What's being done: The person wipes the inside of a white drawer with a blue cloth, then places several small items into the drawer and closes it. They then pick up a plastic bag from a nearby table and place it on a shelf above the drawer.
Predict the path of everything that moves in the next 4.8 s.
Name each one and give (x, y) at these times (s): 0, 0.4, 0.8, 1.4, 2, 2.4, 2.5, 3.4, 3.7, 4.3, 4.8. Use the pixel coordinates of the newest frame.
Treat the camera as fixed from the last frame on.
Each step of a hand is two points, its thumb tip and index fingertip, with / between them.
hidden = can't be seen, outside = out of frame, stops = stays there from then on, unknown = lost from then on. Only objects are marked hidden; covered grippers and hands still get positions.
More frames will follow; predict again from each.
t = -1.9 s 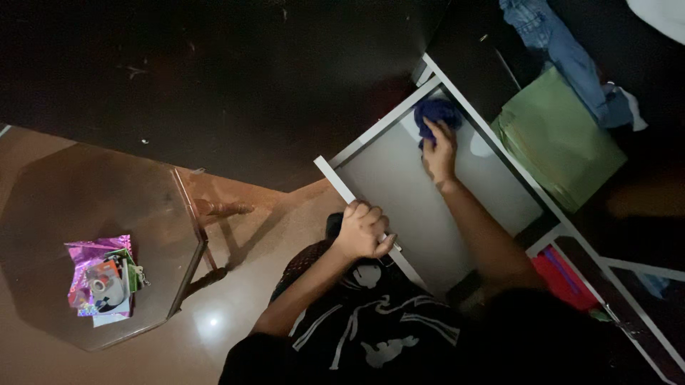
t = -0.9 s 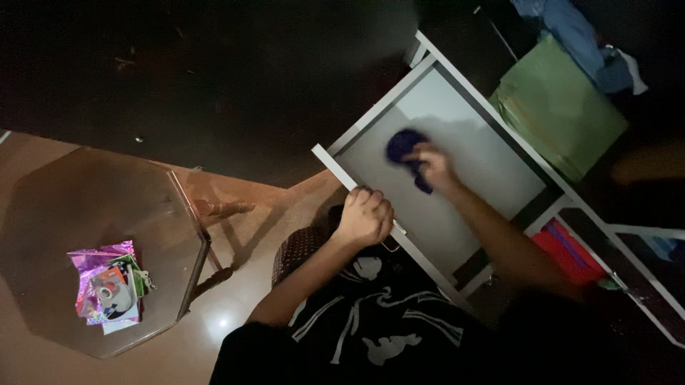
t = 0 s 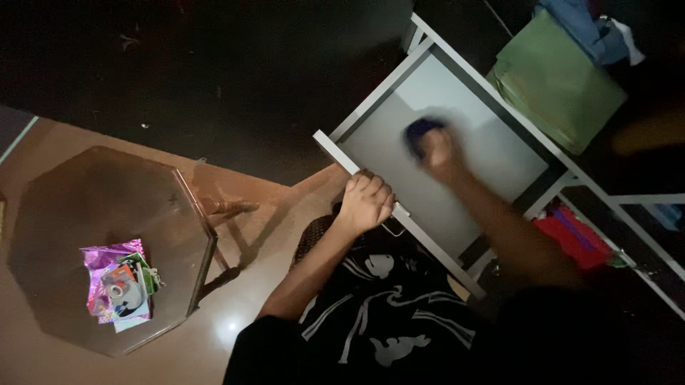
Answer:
blue cloth: (421, 137) (415, 145) (439, 177) (369, 223) (483, 230) (551, 263) (548, 268) (435, 259) (398, 225) (431, 255) (423, 199)
left hand: (392, 198)/(390, 190) (392, 199)/(387, 192) (377, 187)/(375, 168) (264, 213)/(246, 196) (357, 241)/(349, 206) (395, 223)/(388, 218) (393, 214)/(386, 216) (381, 192)/(379, 179) (397, 197)/(394, 181) (363, 185)/(366, 183) (374, 183)/(376, 182)
right hand: (422, 151)/(428, 131) (421, 163)/(419, 151) (463, 166)/(434, 156) (384, 211)/(370, 208) (496, 242)/(513, 217) (547, 271)/(589, 256) (543, 275)/(590, 260) (448, 279)/(439, 260) (411, 239)/(403, 218) (446, 266)/(431, 252) (427, 203)/(435, 176)

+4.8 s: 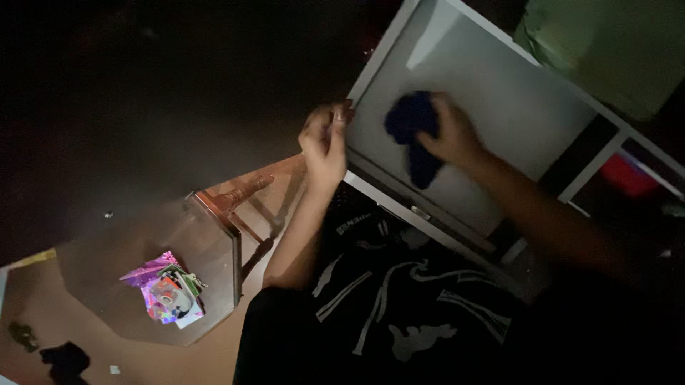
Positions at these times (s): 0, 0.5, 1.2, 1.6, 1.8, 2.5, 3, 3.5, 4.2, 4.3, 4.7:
blue cloth: (413, 128) (369, 145) (477, 42) (404, 58) (408, 111) (445, 84) (456, 101) (510, 70) (528, 73) (469, 97) (551, 57)
left hand: (341, 110)/(346, 110) (351, 104)/(352, 101) (364, 87)/(359, 87) (363, 85)/(362, 85) (364, 83)/(360, 83) (371, 84)/(370, 85) (374, 83)/(377, 76) (378, 86)/(381, 83) (379, 96)/(386, 82) (383, 96)/(385, 81) (383, 101)/(383, 86)
right hand: (418, 132)/(423, 99) (362, 144)/(358, 132) (465, 61)/(481, 43) (416, 77)/(412, 76) (419, 121)/(411, 117) (460, 95)/(456, 87) (473, 111)/(464, 100) (513, 98)/(510, 89) (521, 108)/(526, 105) (486, 119)/(487, 108) (553, 85)/(560, 90)

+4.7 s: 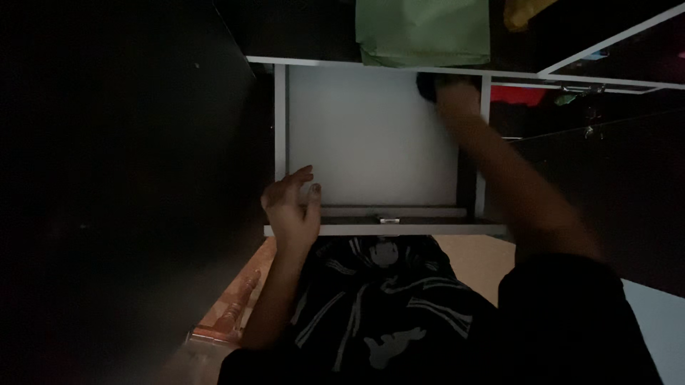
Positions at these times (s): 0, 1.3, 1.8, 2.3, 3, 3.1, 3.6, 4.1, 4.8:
blue cloth: (430, 86) (448, 185) (395, 202) (417, 206) (350, 201) (324, 197) (305, 190) (304, 185) (305, 183)
left hand: (316, 185)/(311, 173) (316, 179)/(307, 174) (302, 176)/(286, 175) (277, 172)/(266, 181) (263, 170)/(258, 182) (264, 169)/(259, 183) (260, 168)/(256, 182) (268, 170)/(257, 184) (265, 166)/(255, 181)
right hand: (444, 103)/(452, 103) (469, 176)/(454, 173) (419, 204)/(404, 195) (435, 207)/(413, 201) (361, 203)/(353, 201) (338, 199)/(326, 196) (308, 193)/(296, 191) (317, 188)/(319, 185) (313, 190)/(315, 187)

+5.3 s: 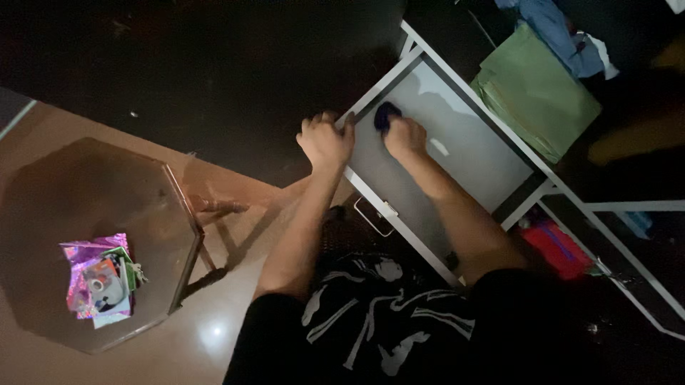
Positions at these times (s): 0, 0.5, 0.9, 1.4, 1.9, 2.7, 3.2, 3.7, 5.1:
blue cloth: (385, 117) (391, 118) (467, 118) (401, 141) (457, 145) (438, 162) (381, 133) (362, 159) (375, 190)
left hand: (350, 116)/(335, 121) (347, 119)/(332, 121) (348, 124)/(334, 122) (351, 125)/(335, 127) (352, 127)/(338, 127) (352, 128)/(340, 125) (352, 112)/(328, 104) (352, 216)/(328, 182) (201, 235)/(138, 214)
right hand: (387, 129)/(390, 128) (389, 125)/(392, 129) (464, 140)/(470, 124) (415, 151)/(404, 148) (451, 162)/(452, 157) (429, 178)/(434, 163) (384, 147)/(385, 131) (380, 141)/(351, 133) (385, 189)/(382, 166)

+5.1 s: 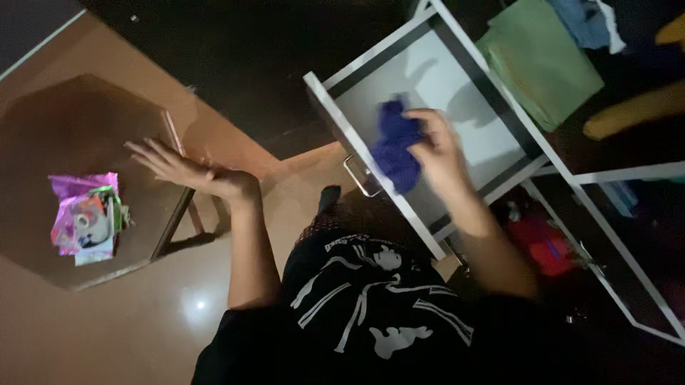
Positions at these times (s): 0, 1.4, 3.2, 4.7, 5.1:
blue cloth: (397, 145) (389, 139) (458, 57) (433, 72) (511, 169)
left hand: (219, 172)/(151, 143) (388, 96)/(369, 74) (403, 107)/(374, 67) (401, 124)/(379, 87) (391, 123)/(370, 81)
right hand: (408, 146)/(408, 120) (396, 146)/(394, 138) (446, 77)/(448, 65) (437, 99)/(436, 89) (493, 193)/(496, 186)

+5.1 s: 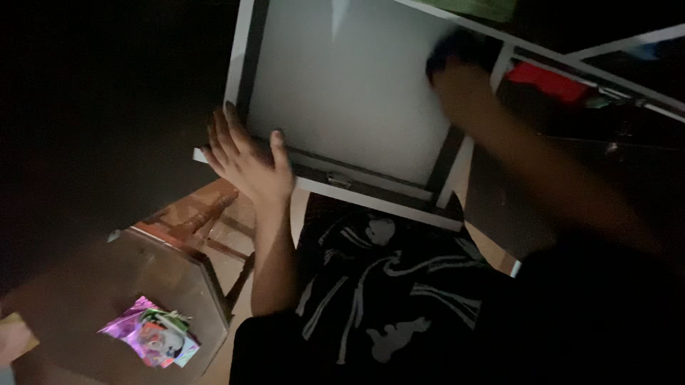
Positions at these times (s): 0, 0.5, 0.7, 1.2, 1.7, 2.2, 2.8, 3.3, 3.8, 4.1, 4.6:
blue cloth: (451, 53) (391, 163) (320, 142) (316, 140) (405, 144) (406, 167) (263, 138) (394, 183) (273, 144) (376, 172) (305, 137)
left hand: (276, 129)/(225, 106) (256, 165)/(203, 159) (265, 171)/(212, 167) (250, 184)/(234, 164) (220, 179)/(208, 116) (240, 115)/(217, 94) (245, 108)/(223, 87) (231, 100)/(205, 94) (233, 94)/(199, 86) (235, 96)/(195, 86) (213, 102)/(173, 71)
right hand: (450, 92)/(448, 82) (397, 174)/(388, 147) (330, 157)/(318, 135) (324, 146)/(306, 108) (425, 136)/(418, 101) (421, 189)/(417, 172) (289, 156)/(285, 151) (412, 187)/(402, 183) (307, 152)/(294, 147) (397, 182)/(379, 169) (321, 141)/(316, 139)

